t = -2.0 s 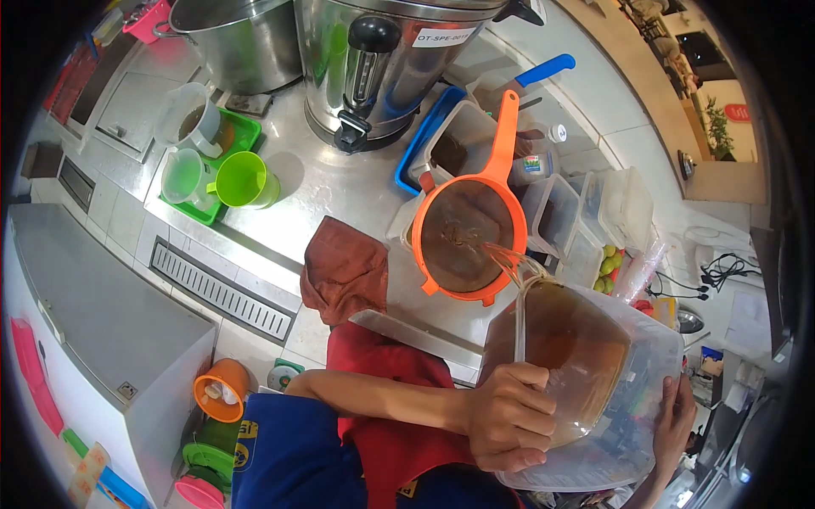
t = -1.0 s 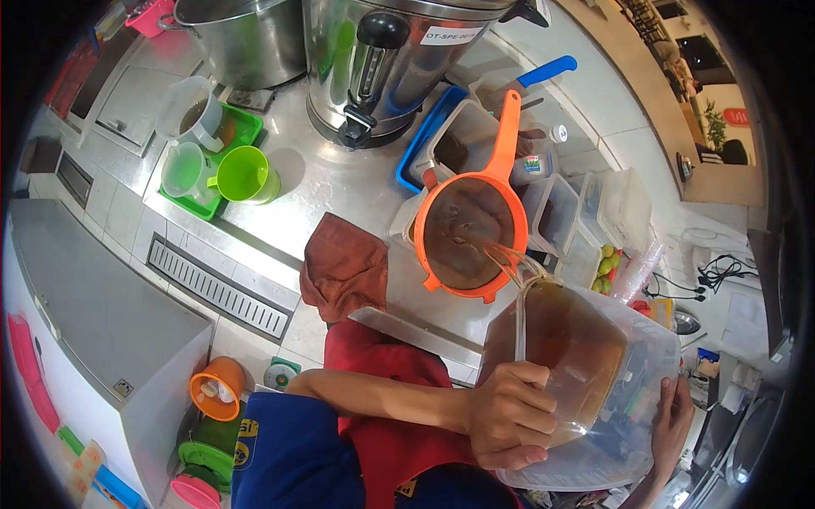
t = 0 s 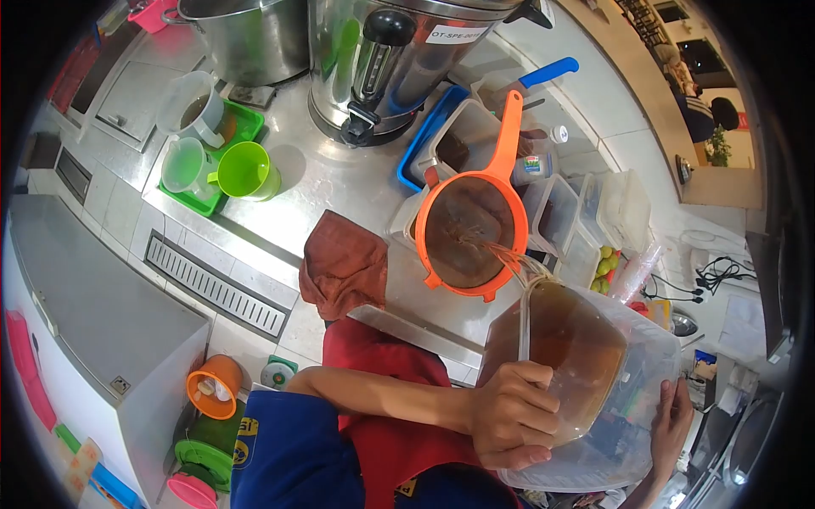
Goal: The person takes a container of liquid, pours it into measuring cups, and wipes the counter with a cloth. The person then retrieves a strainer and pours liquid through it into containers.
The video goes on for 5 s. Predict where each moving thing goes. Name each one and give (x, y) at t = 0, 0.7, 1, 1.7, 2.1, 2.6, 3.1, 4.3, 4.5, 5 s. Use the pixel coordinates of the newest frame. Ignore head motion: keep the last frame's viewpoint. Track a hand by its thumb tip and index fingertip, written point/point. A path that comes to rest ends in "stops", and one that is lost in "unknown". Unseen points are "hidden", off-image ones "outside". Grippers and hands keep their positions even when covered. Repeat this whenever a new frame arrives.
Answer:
large clear plastic tub: (579, 382) (580, 383) (580, 383) (577, 386) (577, 386) (577, 388) (575, 389) (568, 390) (565, 393) (529, 388)
left hand: (536, 452)/(525, 438) (543, 455)/(515, 437) (539, 456)/(517, 440) (533, 457)/(521, 441) (535, 456)/(521, 442) (535, 458)/(521, 443) (534, 459)/(522, 445) (538, 457)/(517, 440) (542, 457)/(516, 438) (532, 413)/(512, 402)
right hand: (670, 379)/(666, 403) (671, 383)/(666, 404) (671, 384)/(665, 405) (671, 386)/(666, 405) (671, 387)/(665, 405) (671, 389)/(665, 407) (671, 390)/(666, 408) (651, 396)/(645, 415) (630, 403)/(621, 420) (579, 401)/(574, 416)

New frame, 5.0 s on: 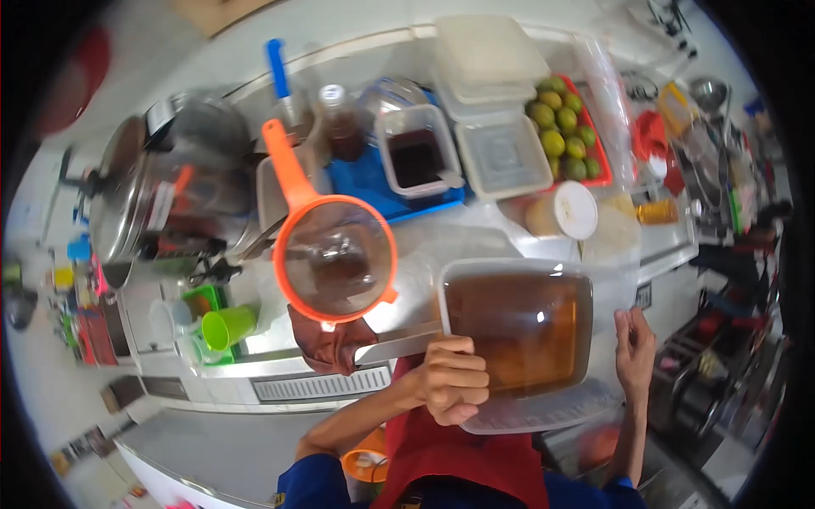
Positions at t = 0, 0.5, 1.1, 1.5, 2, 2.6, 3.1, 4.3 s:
large clear plastic tub: (532, 341) (518, 317) (520, 294) (522, 285) stops
orange plastic strainer: (335, 258) (335, 258) (335, 258) (325, 253) (246, 335) (239, 454) (232, 448) (171, 412)
small clear container with ladle: (341, 261) (341, 261) (341, 261) (341, 261) (341, 261) (322, 297) (327, 296) (255, 356)
left hand: (480, 404)/(464, 393) (483, 341)/(465, 341) (301, 306)/(301, 321) (296, 319)/(303, 334) (225, 393)/(246, 400) (238, 477)/(255, 486) (232, 471)/(252, 479) (169, 434)/(186, 443)
right hand: (622, 311)/(630, 331) (607, 288)/(612, 306) (609, 280)/(616, 289) (557, 328)/(573, 316) (360, 344)/(381, 300) (334, 336)/(351, 271) (305, 277)/(315, 246) (261, 359)/(270, 357)

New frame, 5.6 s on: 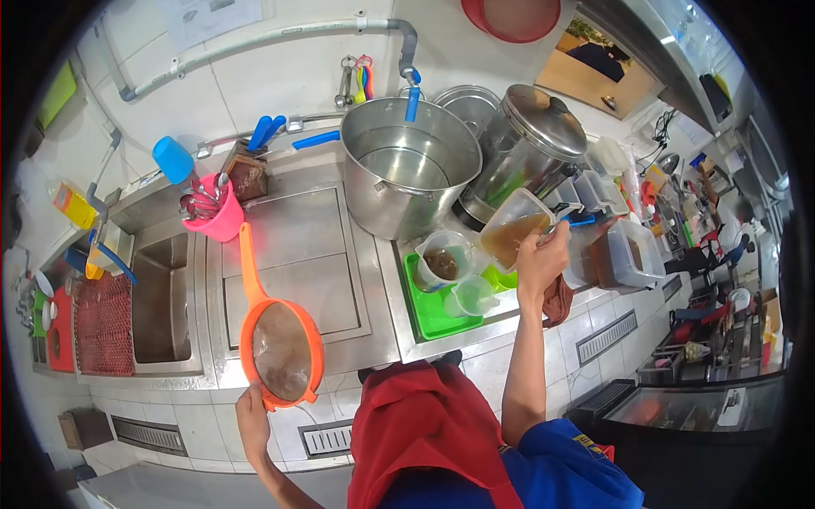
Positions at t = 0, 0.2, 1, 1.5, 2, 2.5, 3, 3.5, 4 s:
small clear container with ladle: (518, 230) (518, 231) (520, 233) (517, 230) (513, 232) (530, 265) (536, 270) stops
left hand: (251, 380)/(265, 406) (254, 381)/(268, 407) (255, 383)/(267, 406) (255, 381)/(267, 404) (255, 379)/(269, 401) (256, 373)/(269, 398) stops
right hand: (541, 231)/(549, 234) (539, 233)/(547, 233) (531, 229)/(542, 227) (527, 226)/(538, 222) (534, 231)/(545, 226) (543, 269)/(553, 267) (540, 271)/(548, 273) (537, 277)/(546, 271) (536, 281)/(543, 271)

